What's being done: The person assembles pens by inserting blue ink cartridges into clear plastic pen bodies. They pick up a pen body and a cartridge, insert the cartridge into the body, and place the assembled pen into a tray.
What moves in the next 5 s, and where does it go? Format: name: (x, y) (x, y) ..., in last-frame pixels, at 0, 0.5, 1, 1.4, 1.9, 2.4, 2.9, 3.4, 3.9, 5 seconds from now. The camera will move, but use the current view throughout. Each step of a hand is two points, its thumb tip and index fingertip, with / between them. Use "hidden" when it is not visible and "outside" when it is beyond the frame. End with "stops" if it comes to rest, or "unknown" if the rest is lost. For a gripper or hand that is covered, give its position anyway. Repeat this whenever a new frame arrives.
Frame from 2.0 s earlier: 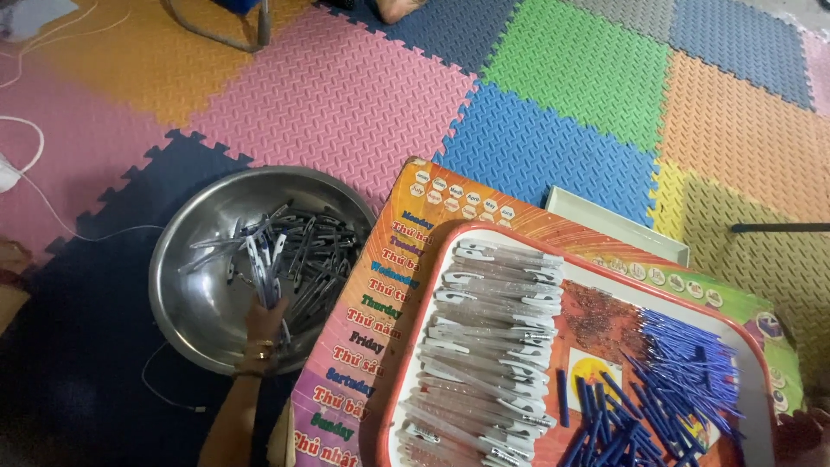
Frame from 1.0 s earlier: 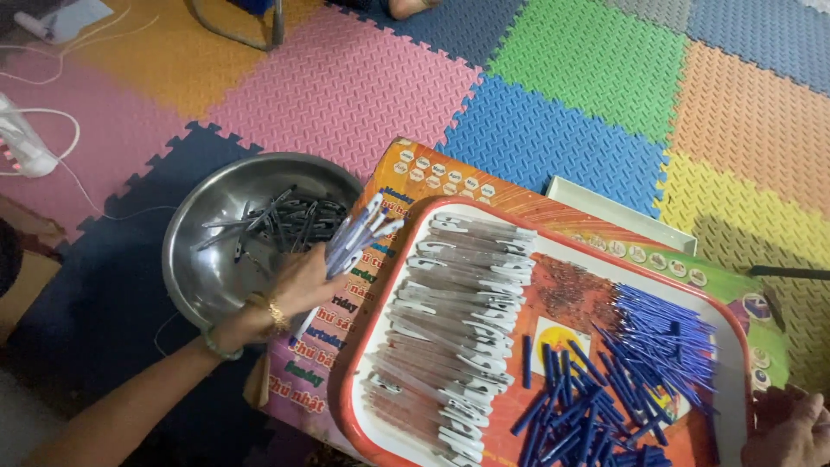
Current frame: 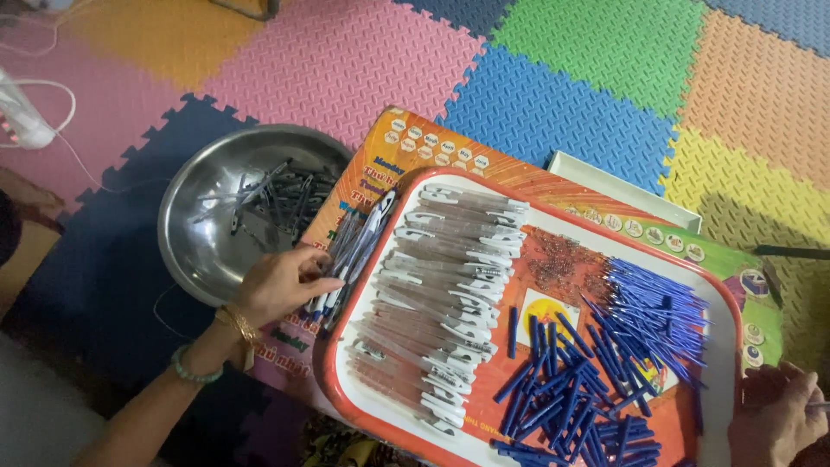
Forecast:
clear pen with white clip and blue button: (817, 406) (823, 407) (753, 361) (669, 306) (751, 367) (642, 362) (643, 355) (645, 362) (655, 377) (638, 323)
clear pen with white clip: hidden hidden (455, 229) (546, 317) (515, 325) (521, 321) (529, 323) (530, 325) (520, 331) (500, 360)
left hand: (339, 286)/(330, 262) (329, 246)/(344, 221) (448, 227)/(428, 206) (506, 340)/(526, 316) (525, 342)/(533, 322) (533, 344)/(542, 315) (539, 342)/(549, 313) (542, 341)/(548, 319) (530, 345)/(545, 321) (514, 366)/(560, 322)
right hand: (811, 379)/(783, 371) (818, 379)/(803, 377) (665, 324)/(644, 295) (606, 301)/(586, 291) (639, 320)/(609, 346) (554, 325)/(560, 322) (552, 317)/(557, 318) (557, 322)/(559, 327) (599, 326)/(582, 308) (584, 338)/(576, 338)

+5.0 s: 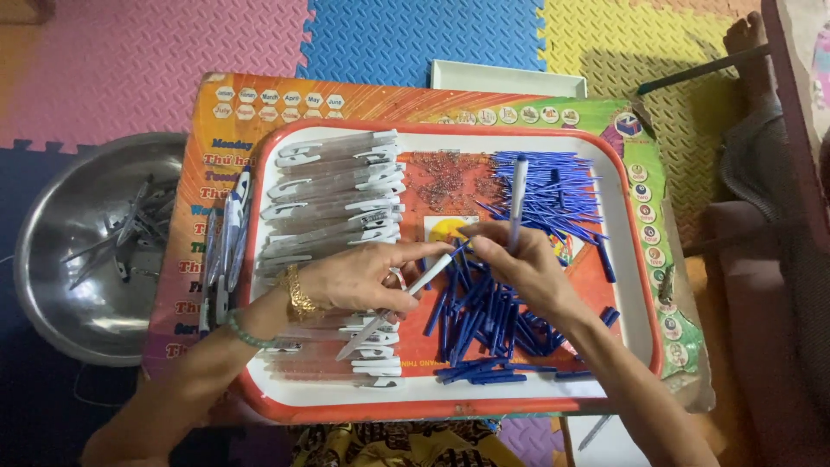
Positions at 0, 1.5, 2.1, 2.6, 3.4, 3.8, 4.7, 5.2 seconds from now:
clear pen with white clip and blue button: (516, 208) (593, 177) (655, 182) (641, 185) (467, 191) (507, 169) (543, 229) (537, 234)
clear pen with white clip: (402, 298) (423, 229) hidden hidden hidden hidden hidden hidden
clear pen with white clip: hidden hidden hidden (234, 238) (398, 264) (427, 232) (429, 250) (429, 250)
left hand: (412, 299)/(447, 237) (444, 236)/(443, 226) (230, 190)/(222, 197) (227, 246)/(223, 237) (393, 281)/(389, 276) (383, 303)/(419, 241) (441, 263)/(450, 228) (447, 263)/(450, 226)
right hand: (473, 242)/(469, 245) (548, 199)/(538, 197) (624, 201)/(612, 197) (612, 207)/(601, 207) (441, 210)/(412, 215) (480, 188)/(468, 208) (451, 238)/(466, 228) (446, 240)/(457, 235)

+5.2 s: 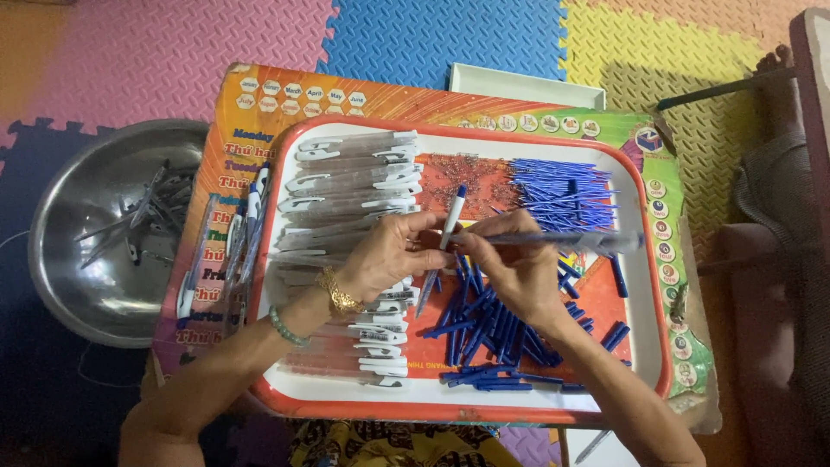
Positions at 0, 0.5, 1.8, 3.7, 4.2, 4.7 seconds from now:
clear pen with white clip and blue button: (551, 240) (585, 223) (495, 203) hidden hidden hidden
clear pen with white clip: (441, 249) (438, 264) (470, 230) hidden hidden hidden
left hand: (458, 264)/(463, 226) (453, 277)/(465, 243) (452, 246)/(455, 248) (351, 176)/(357, 154) (388, 164)/(390, 135) (247, 193)/(233, 151)
right hand: (460, 240)/(471, 236) (511, 218)/(495, 213) (480, 234)/(458, 244) unknown

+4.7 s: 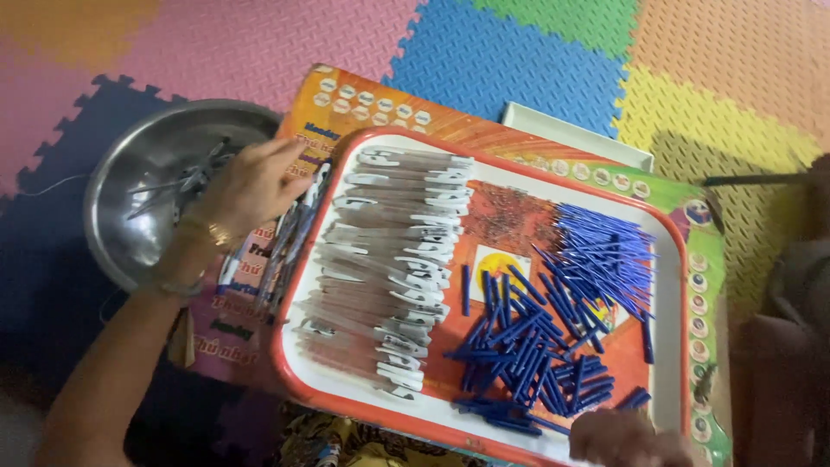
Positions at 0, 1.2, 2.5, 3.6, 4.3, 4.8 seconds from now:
clear pen with white clip and blue button: hidden (581, 226) (612, 294) (504, 375) (684, 246) (690, 323)
clear pen with white clip: hidden (485, 282) (480, 284) (472, 283) (444, 347) (410, 324)
thin blue ink cartridge: hidden hidden hidden hidden (560, 292) (549, 341)
left hand: (313, 186)/(309, 145) (467, 278)/(482, 267) (505, 294)/(509, 269) (497, 292)/(501, 270) (473, 347)/(515, 301) (429, 325)/(475, 306)
right hand: (686, 459)/(690, 454) (543, 241)/(513, 270) (517, 268)/(524, 270) (492, 302)/(490, 297) (624, 256)/(602, 272) (642, 323)/(619, 334)

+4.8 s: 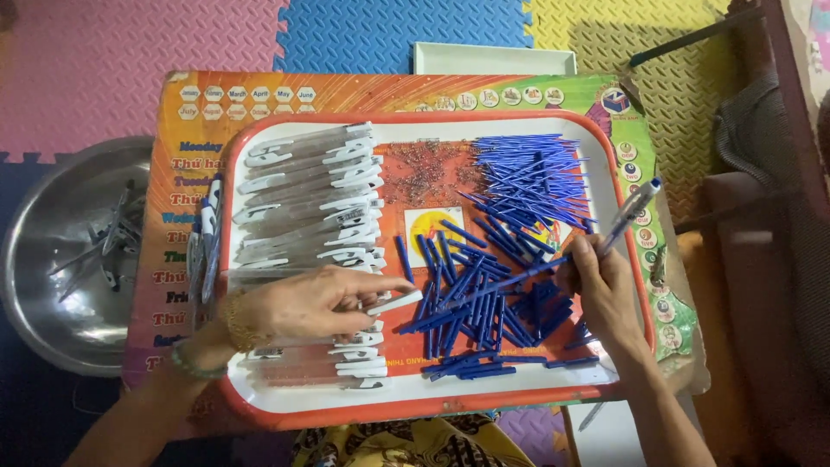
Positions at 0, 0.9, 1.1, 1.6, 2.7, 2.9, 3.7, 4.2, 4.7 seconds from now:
clear pen with white clip and blue button: (622, 223) (574, 262) (550, 237) (627, 147) (594, 174) (592, 174) (591, 179) (589, 179) (523, 126)
clear pen with white clip: (363, 315) (388, 266) (407, 257) (399, 177) (341, 379) (338, 383) (338, 379) (338, 379) hidden
clear pen with white clip: hidden hidden hidden hidden hidden hidden (189, 241) (160, 223) (364, 235)
thin blue ink cartridge: (499, 285) (479, 262) (484, 260) (546, 181) hidden hidden hidden hidden hidden
left hand: (363, 318)/(409, 280) (418, 278)/(393, 282) (433, 271)/(410, 272) (420, 194)/(422, 175) (326, 378)/(333, 369) (329, 392)/(328, 378) (173, 278)/(170, 297) (145, 254)/(141, 260) (328, 302)/(344, 261)
right hand: (579, 238)/(562, 256) (538, 270)/(526, 247) (511, 256)/(498, 250) (579, 167)/(569, 179) (582, 179)/(580, 164) (581, 181)/(573, 164) (576, 185)/(569, 175) (575, 185)/(570, 174) (475, 176)/(452, 153)

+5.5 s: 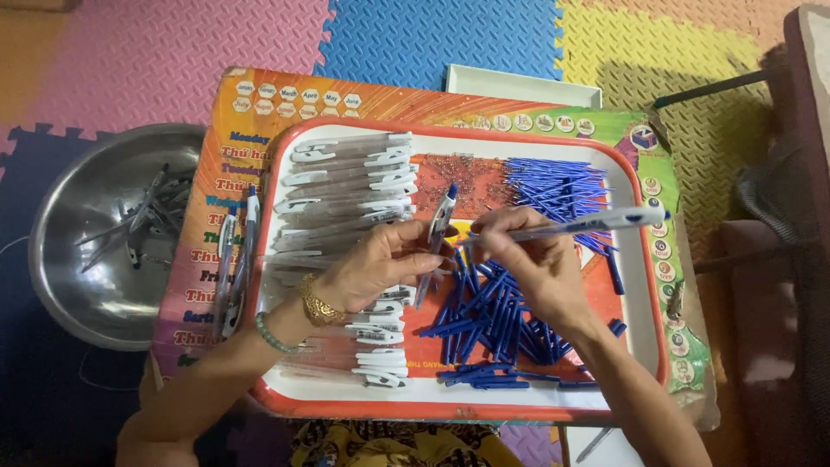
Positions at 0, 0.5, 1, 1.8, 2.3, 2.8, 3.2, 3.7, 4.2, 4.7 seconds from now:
clear pen with white clip and blue button: (571, 227) (551, 248) (542, 242) (536, 225) (661, 192) (664, 238) (628, 242) (677, 185) (646, 181) (649, 208)
clear pen with white clip: (434, 246) (439, 246) (437, 250) (436, 289) (407, 318) (392, 332) (395, 323) (414, 204) (429, 184) (349, 293)
thin blue ink cartridge: hidden hidden hidden hidden (504, 253) (502, 278) (503, 266) (558, 208) (545, 210) hidden
left hand: (442, 264)/(452, 238) (454, 266)/(456, 233) (453, 266)/(457, 234) (446, 299)/(464, 250) (418, 327)/(454, 264) (400, 337)/(442, 285) (407, 329)/(451, 275) (424, 215)/(430, 207) (436, 178)/(437, 177) (347, 303)/(358, 285)
right hand: (483, 234)/(480, 235) (452, 242)/(462, 238) (453, 237)/(460, 237) (484, 239)/(475, 236) (603, 214)/(578, 233) (607, 253)/(590, 261) (572, 271)/(555, 247) (610, 201)/(596, 204) (591, 197)/(579, 201) (633, 211)/(635, 195)

